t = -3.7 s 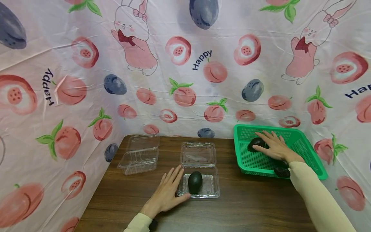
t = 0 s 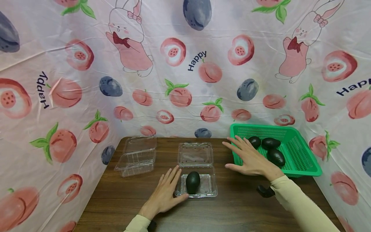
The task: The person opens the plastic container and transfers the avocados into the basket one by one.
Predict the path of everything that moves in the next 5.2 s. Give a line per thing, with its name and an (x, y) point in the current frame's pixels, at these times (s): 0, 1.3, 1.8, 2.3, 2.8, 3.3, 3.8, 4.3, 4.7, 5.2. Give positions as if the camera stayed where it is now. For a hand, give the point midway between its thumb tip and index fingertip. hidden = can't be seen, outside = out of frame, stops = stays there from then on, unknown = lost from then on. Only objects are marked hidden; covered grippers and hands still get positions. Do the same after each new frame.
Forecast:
right hand: (218, 153) (203, 165) (198, 171) (194, 176) (191, 180) (188, 182) (186, 183) (185, 183) (183, 185) (183, 187)

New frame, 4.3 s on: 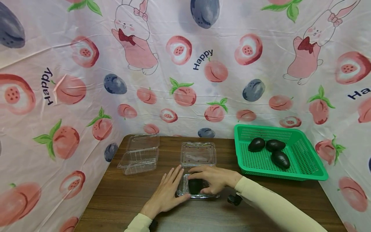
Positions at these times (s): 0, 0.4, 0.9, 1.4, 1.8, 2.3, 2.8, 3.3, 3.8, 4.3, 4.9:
dark green avocado: (195, 184) (197, 185) (197, 186) (197, 186) (197, 186) (198, 186) (198, 186) (198, 186) (199, 184) (201, 181) (204, 178)

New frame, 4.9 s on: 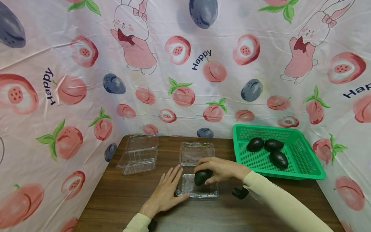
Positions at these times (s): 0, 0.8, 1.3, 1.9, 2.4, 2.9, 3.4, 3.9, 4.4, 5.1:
dark green avocado: (203, 177) (210, 171) (214, 167) (223, 163) (229, 160) (236, 157) (244, 153) (249, 150) (254, 148) (256, 146)
right hand: (192, 178) (198, 172) (204, 169) (212, 164) (219, 161) (225, 159) (232, 155) (238, 152) (240, 150) (245, 147)

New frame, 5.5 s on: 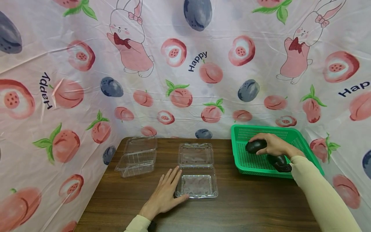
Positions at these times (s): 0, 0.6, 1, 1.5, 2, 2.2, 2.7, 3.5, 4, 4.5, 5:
dark green avocado: (256, 146) (258, 148) (259, 149) (258, 150) (257, 151) (257, 152) (257, 154) stops
right hand: (245, 148) (247, 150) (248, 151) (247, 153) (246, 154) (246, 154) (247, 156) (248, 158) (248, 158) (247, 158) (244, 157)

